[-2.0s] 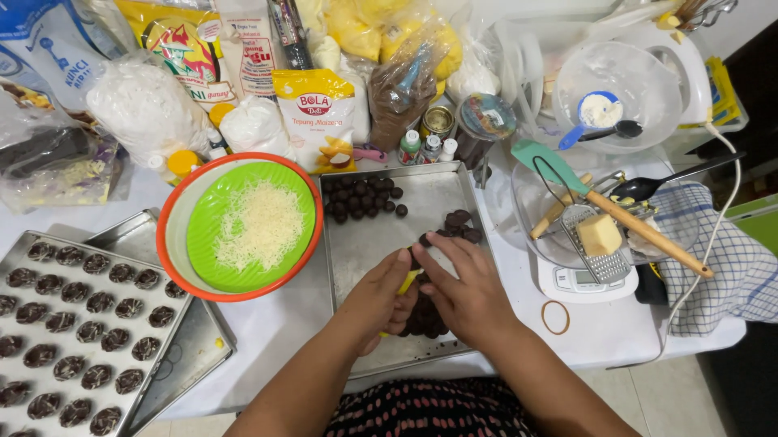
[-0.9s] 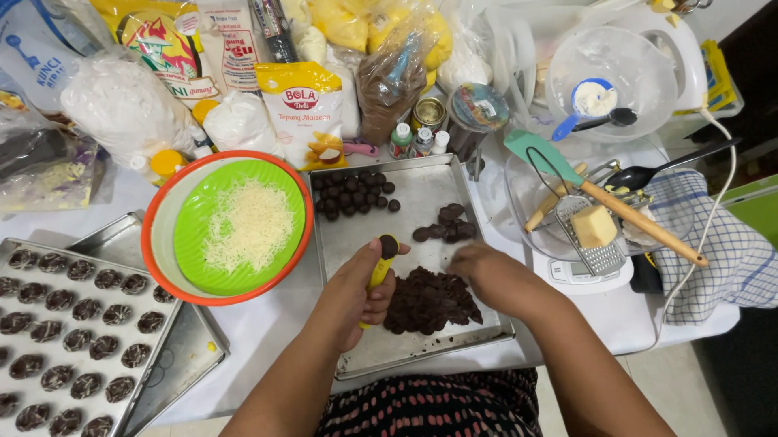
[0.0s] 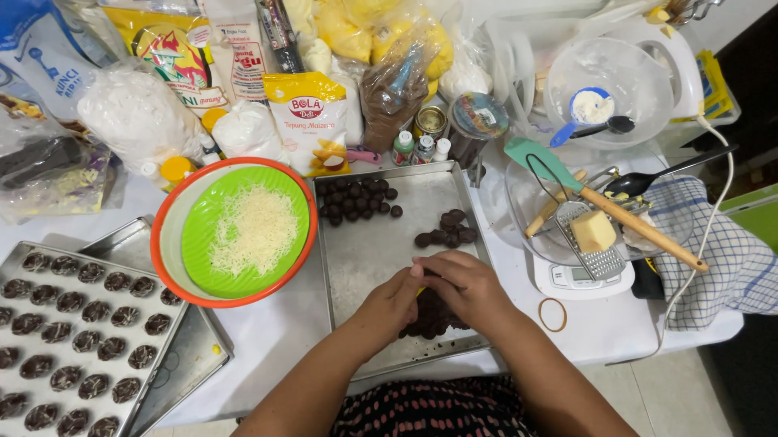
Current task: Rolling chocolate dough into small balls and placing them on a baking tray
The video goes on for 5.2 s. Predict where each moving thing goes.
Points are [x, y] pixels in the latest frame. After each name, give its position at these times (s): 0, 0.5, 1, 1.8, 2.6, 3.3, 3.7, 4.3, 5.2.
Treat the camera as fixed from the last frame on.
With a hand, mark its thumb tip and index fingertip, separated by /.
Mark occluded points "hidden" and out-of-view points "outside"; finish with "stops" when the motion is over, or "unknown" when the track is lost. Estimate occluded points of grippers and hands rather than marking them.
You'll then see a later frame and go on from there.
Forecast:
yellow measuring spoon: [418, 291] [398, 275] [391, 272] [396, 276] [406, 281] [411, 294] [416, 293] [407, 285] [403, 281]
chocolate dough portion: [430, 231] [449, 222] stops
chocolate dough portion: hidden hidden hidden [462, 287] [467, 264] [426, 270] [421, 268] [414, 264] [413, 259]
left hand: [420, 262]/[431, 290] [397, 245]/[421, 265] [392, 242]/[417, 256] [396, 251]/[422, 259] [409, 256]/[422, 266] [417, 261]/[431, 279] [418, 262]/[435, 268] [406, 254]/[430, 275] [401, 250]/[428, 259]
right hand: [420, 277]/[416, 261] [443, 224]/[450, 212] [460, 256]/[441, 251] [467, 326]/[456, 290] [467, 273]/[459, 252] [430, 282]/[421, 259] [433, 272]/[423, 262] [466, 276]/[457, 264] [467, 285]/[460, 276]

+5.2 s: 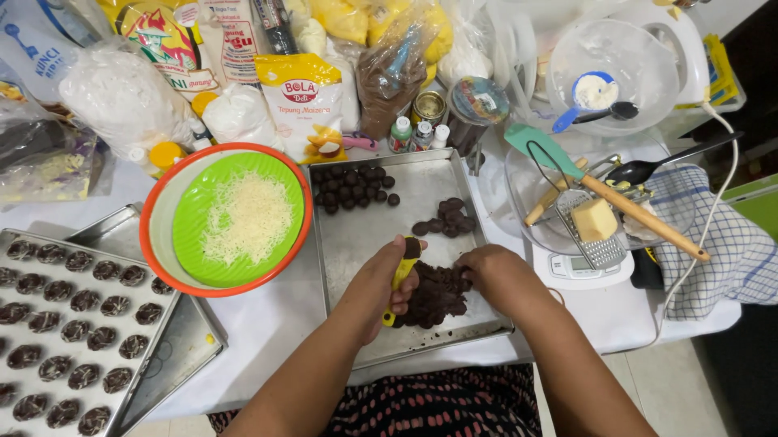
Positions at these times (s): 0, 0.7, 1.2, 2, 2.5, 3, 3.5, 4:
left hand: [400, 238]/[426, 248] [409, 243]/[430, 261] [425, 255]/[434, 265] [412, 248]/[430, 262] [402, 246]/[434, 258] [414, 252]/[423, 272] [403, 248]/[422, 259] [406, 244]/[408, 269]
right hand: [466, 275]/[459, 266] [457, 253]/[448, 243] [434, 257]/[428, 256] [454, 271]/[431, 246] [429, 271]/[427, 231] [423, 266]/[423, 254] [433, 269]/[429, 269] [433, 279]/[420, 246]

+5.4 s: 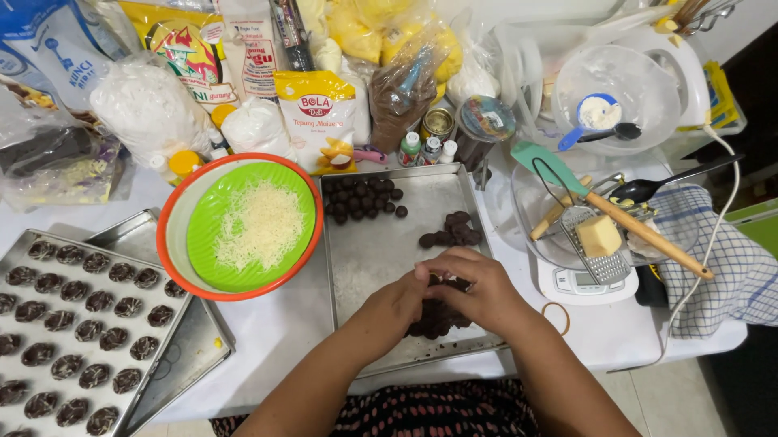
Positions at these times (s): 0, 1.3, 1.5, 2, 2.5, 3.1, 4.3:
yellow measuring spoon: hidden [391, 280] [391, 279] [401, 281] [416, 286] [407, 296] [410, 300]
chocolate dough portion: [432, 278] [438, 227] stops
left hand: [422, 265]/[436, 302] [389, 243]/[418, 258] [390, 245]/[419, 258] [398, 252]/[428, 260] [419, 260]/[433, 272] [412, 258]/[421, 290] [415, 260]/[427, 291]
right hand: [427, 291]/[420, 268] [475, 275]/[442, 264] [481, 310]/[453, 282] [473, 292]/[458, 274] [451, 296]/[435, 268] [427, 287]/[418, 267] [430, 288]/[421, 270]

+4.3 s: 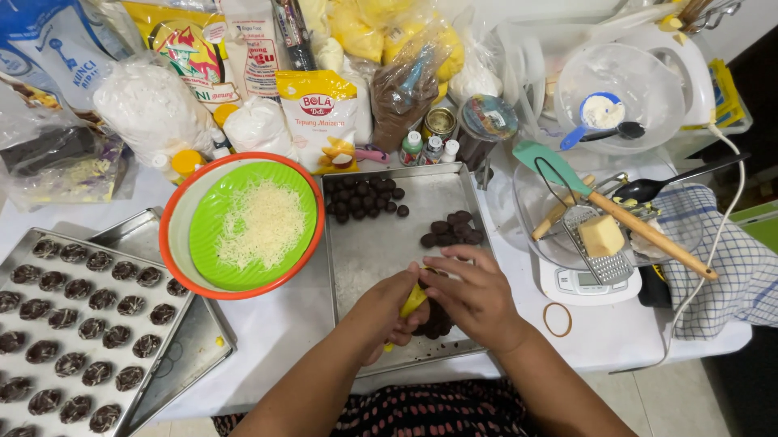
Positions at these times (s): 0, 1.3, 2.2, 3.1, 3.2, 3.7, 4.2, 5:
yellow measuring spoon: [412, 301] [400, 285] [414, 295] [404, 279] [401, 276] [408, 295] [407, 296] [415, 302]
chocolate dough portion: hidden [410, 258] [427, 272] [410, 267] [406, 264] [412, 268] [419, 272] [429, 280]
left hand: [418, 261]/[430, 292] [405, 256]/[427, 258] [418, 259]/[430, 285] [417, 266]/[436, 280] [414, 262]/[432, 280] [412, 263]/[427, 283] [408, 258]/[445, 276] [418, 263]/[427, 305]
right hand: [432, 289]/[423, 271] [473, 294]/[464, 290] [436, 275]/[425, 264] [448, 288]/[442, 283] [450, 294]/[444, 286] [451, 284]/[419, 264] [455, 276]/[435, 244] [425, 287]/[420, 270]

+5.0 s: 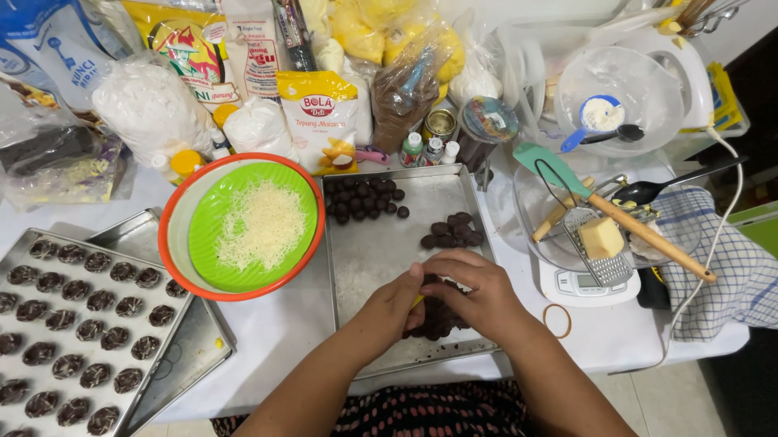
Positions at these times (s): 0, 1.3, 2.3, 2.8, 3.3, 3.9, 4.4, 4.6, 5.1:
yellow measuring spoon: [416, 302] [396, 280] [399, 279] [405, 281] [403, 282] [404, 281] [409, 287] [417, 287] [411, 294]
chocolate dough portion: [430, 280] [440, 228] stops
chocolate dough portion: hidden hidden hidden hidden hidden [475, 287] [467, 278] [453, 268] [421, 269]
left hand: [419, 264]/[427, 306] [395, 250]/[424, 259] [399, 249]/[426, 261] [404, 250]/[431, 264] [403, 252]/[428, 264] [404, 253]/[430, 266] [411, 258]/[429, 271] stops
right hand: [426, 288]/[420, 271] [448, 239]/[436, 226] [476, 315]/[455, 289] [467, 300]/[470, 300] [461, 289]/[460, 289] [486, 291]/[474, 285] [468, 284]/[464, 274] [456, 290]/[450, 261] [428, 273]/[424, 263]

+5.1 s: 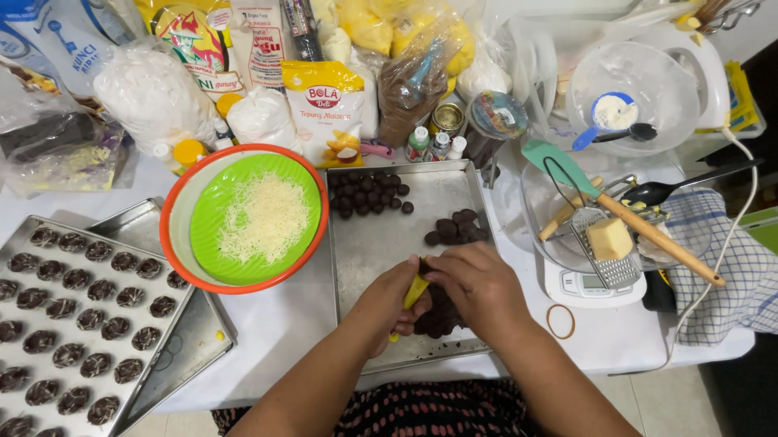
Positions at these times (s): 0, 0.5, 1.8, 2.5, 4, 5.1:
yellow measuring spoon: [415, 290] [417, 288] [411, 288] [407, 293] hidden [398, 276]
chocolate dough portion: [425, 266] [427, 266] hidden [423, 270] [437, 279] [457, 221]
left hand: [417, 257]/[436, 269] [419, 256]/[434, 259] [413, 257]/[439, 265] [412, 256]/[444, 272] [428, 269]/[441, 298] [398, 244]/[427, 256]
right hand: [433, 270]/[429, 260] [432, 268]/[432, 260] [429, 289]/[418, 258] [483, 266]/[433, 239] [433, 284]/[427, 268] [466, 227]/[457, 212]

